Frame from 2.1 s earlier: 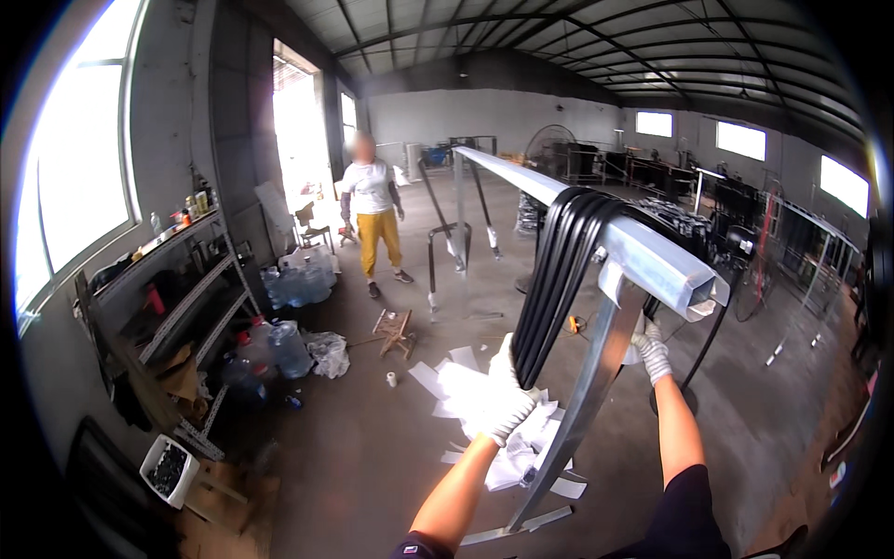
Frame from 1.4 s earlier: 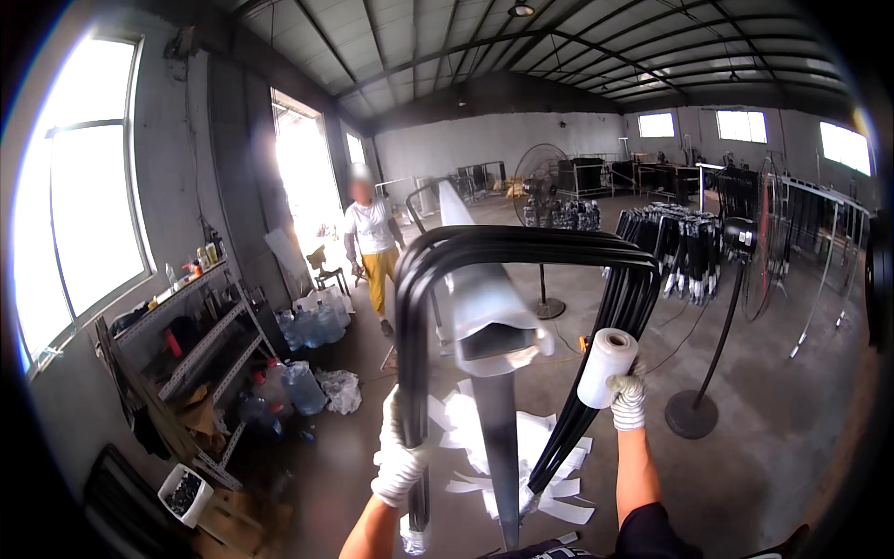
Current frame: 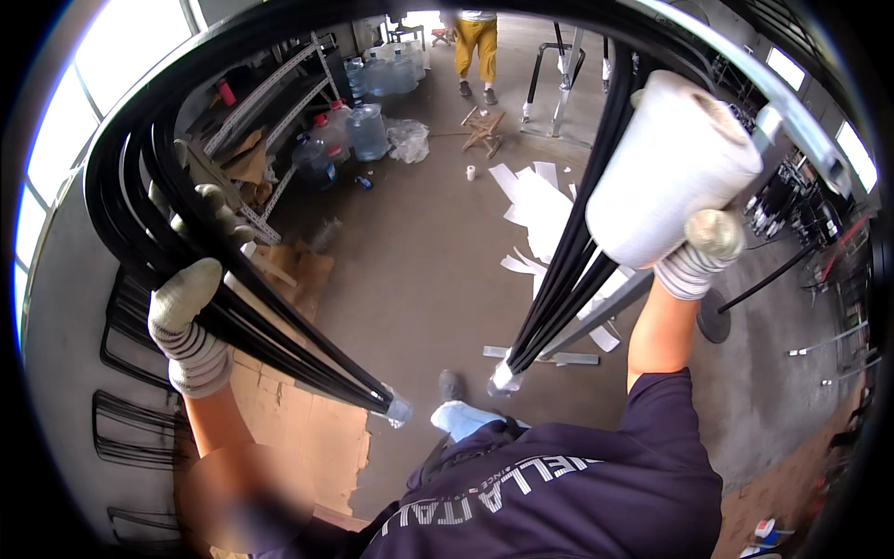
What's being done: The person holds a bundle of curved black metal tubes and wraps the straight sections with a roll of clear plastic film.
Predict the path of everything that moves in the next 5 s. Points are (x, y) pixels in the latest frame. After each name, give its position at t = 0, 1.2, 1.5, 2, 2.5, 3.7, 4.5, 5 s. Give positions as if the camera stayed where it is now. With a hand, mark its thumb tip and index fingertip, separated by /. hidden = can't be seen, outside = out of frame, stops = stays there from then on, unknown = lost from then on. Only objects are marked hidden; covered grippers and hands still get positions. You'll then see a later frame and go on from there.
bundle of curved black metal tubes: (210, 63) (479, 21) (517, 49) (517, 87) (519, 83) (530, 87) (530, 87) (526, 96)
roll of clear plastic film: (670, 168) (529, 91) (546, 128) (505, 132) (501, 117) (527, 134) (534, 139) (544, 132)
left hand: (207, 264)/(210, 188) (435, 33)/(449, 14) (477, 66)/(506, 52) (503, 100)/(526, 103) (506, 103)/(533, 107) (515, 104)/(534, 114) (527, 111)/(538, 116) (513, 92)/(532, 104)
right hand: (688, 211)/(683, 101) (524, 91)/(545, 86) (546, 128)/(558, 123) (508, 127)/(508, 136) (504, 111)/(505, 124) (532, 124)/(526, 134) (542, 132)/(535, 139) (554, 124)/(544, 131)

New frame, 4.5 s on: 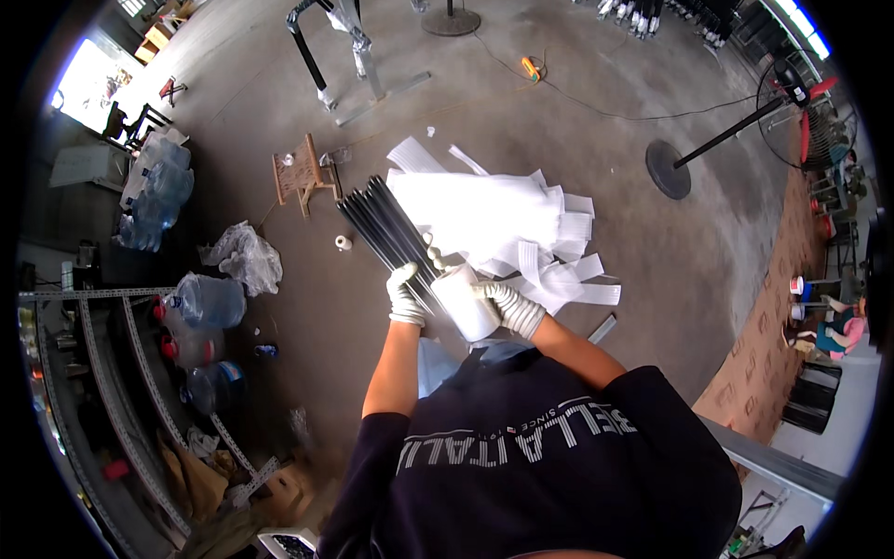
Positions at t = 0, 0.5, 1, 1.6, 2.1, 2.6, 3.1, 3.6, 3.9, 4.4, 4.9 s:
bundle of curved black metal tubes: (394, 240) (396, 252) (387, 232) (399, 243) (390, 256) (359, 228) (362, 241) stops
roll of clear plastic film: (465, 302) (475, 288) (497, 296) (478, 268) (454, 254) (443, 252) (442, 255) (447, 254) (449, 260) (480, 305) (492, 314)
left hand: (415, 269)/(430, 242) (347, 228)/(392, 212) (368, 212)/(401, 186) (410, 256)/(437, 251) (365, 266)/(364, 256) (425, 266)/(408, 248) (413, 260)/(409, 260) (401, 259)/(407, 261) (425, 275)/(420, 271) (428, 332)/(423, 332) (436, 364)/(427, 364)
right hand: (472, 289)/(455, 284) (485, 266)/(463, 266) (502, 276)/(489, 278) (492, 247)/(471, 244) (475, 230)/(439, 235) (462, 232)/(436, 237) (455, 235)/(436, 235) (460, 238)/(446, 238) (463, 234)/(444, 236) (492, 295)/(461, 279) (489, 326)/(480, 288)

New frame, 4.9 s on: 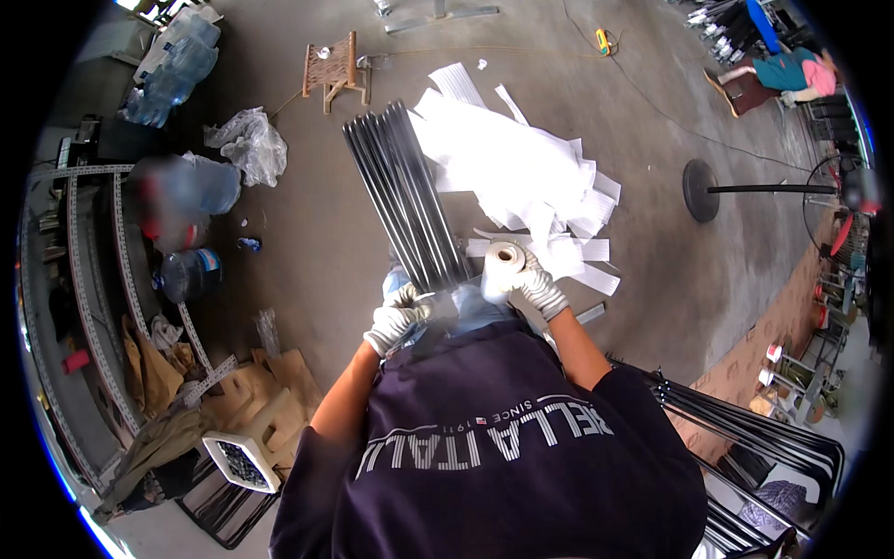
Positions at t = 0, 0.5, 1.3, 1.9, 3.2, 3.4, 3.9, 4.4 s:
bundle of curved black metal tubes: (405, 200) (405, 200) (405, 200) (447, 208) (427, 198) (419, 214) (417, 232) (419, 242)
roll of clear plastic film: (503, 271) (487, 244) (417, 259) (436, 227) (423, 314) (395, 302) (392, 304) (435, 281)
left hand: (431, 308)/(422, 306) (421, 304)/(415, 299) (422, 250)/(412, 241) (452, 240)/(435, 208) (410, 328)/(428, 280) (376, 300)/(394, 273) (378, 305)/(401, 268) (443, 281)/(430, 252)
right hand: (497, 284)/(498, 240) (479, 256)/(494, 207) (433, 249)/(427, 215) (447, 268)/(508, 236) (431, 263)/(451, 241) (418, 283)/(433, 237) (469, 266)/(439, 252) (440, 307)/(444, 258)

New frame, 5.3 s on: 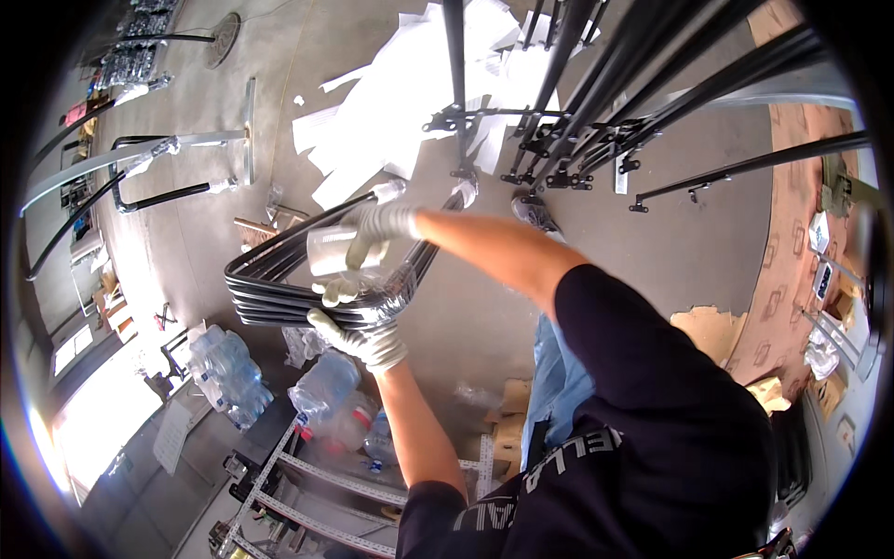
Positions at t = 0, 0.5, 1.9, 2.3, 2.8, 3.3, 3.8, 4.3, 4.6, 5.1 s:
bundle of curved black metal tubes: (307, 303) (284, 278) (284, 278) (284, 278) (284, 278) (284, 278) (227, 314) (201, 337) (187, 336) (187, 336)
roll of clear plastic film: (344, 250) (318, 323) (331, 304) (369, 246) (348, 286) (331, 320) (268, 365) (268, 367) (289, 308) (274, 318)
left hand: (310, 318)/(319, 289) (316, 305)/(300, 302) (352, 295)/(337, 312) (312, 320)/(325, 310) (352, 304)/(318, 294) (330, 325)/(335, 310) (265, 358)/(262, 346) (260, 369)/(264, 343) (272, 308)/(279, 298) (320, 312)/(324, 298)
right hand: (357, 270)/(344, 242) (351, 309)/(346, 316) (374, 268)/(347, 284) (356, 231)/(357, 245) (361, 286)/(359, 298) (355, 265)/(356, 279) (233, 283)/(244, 306) (252, 313)/(258, 323) (263, 259)/(278, 281) (327, 254)/(327, 254)

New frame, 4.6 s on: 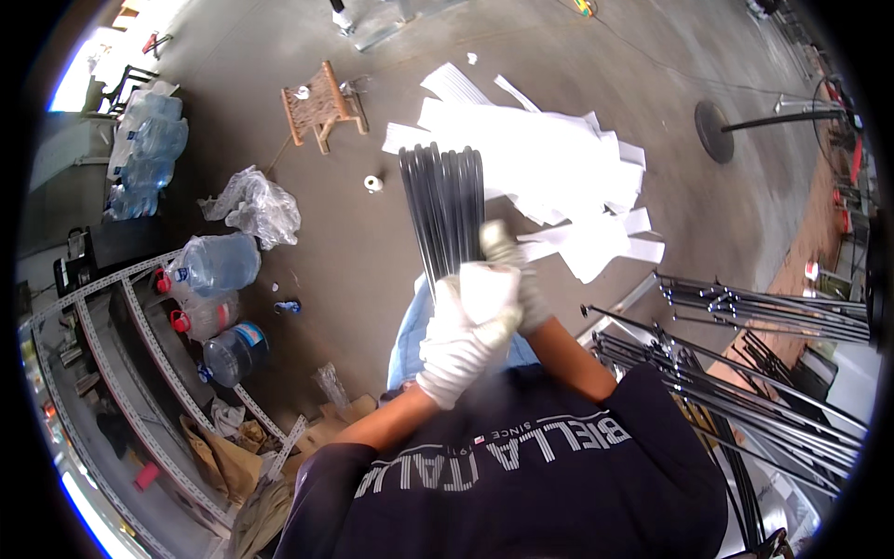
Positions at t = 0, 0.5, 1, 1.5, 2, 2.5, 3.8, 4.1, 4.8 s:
roll of clear plastic film: (489, 296) (448, 276) (408, 256) (382, 236) (356, 216) (440, 176) (508, 214) (360, 219) (493, 121)
left hand: (518, 305)/(481, 275) (426, 281)/(421, 263) (429, 280)/(392, 255) (411, 247)/(417, 236) (377, 224)/(356, 206) (469, 198)/(418, 176) (450, 181)/(437, 173) (378, 236)/(375, 226) (446, 85)/(447, 118)
right hand: (506, 235)/(466, 245) (476, 249)/(466, 243) (461, 222)/(464, 205) (452, 231)/(440, 229) (481, 161)/(456, 167) (457, 155)/(412, 157) (499, 188)/(485, 194) (405, 212)/(391, 222) (497, 78)/(478, 88)

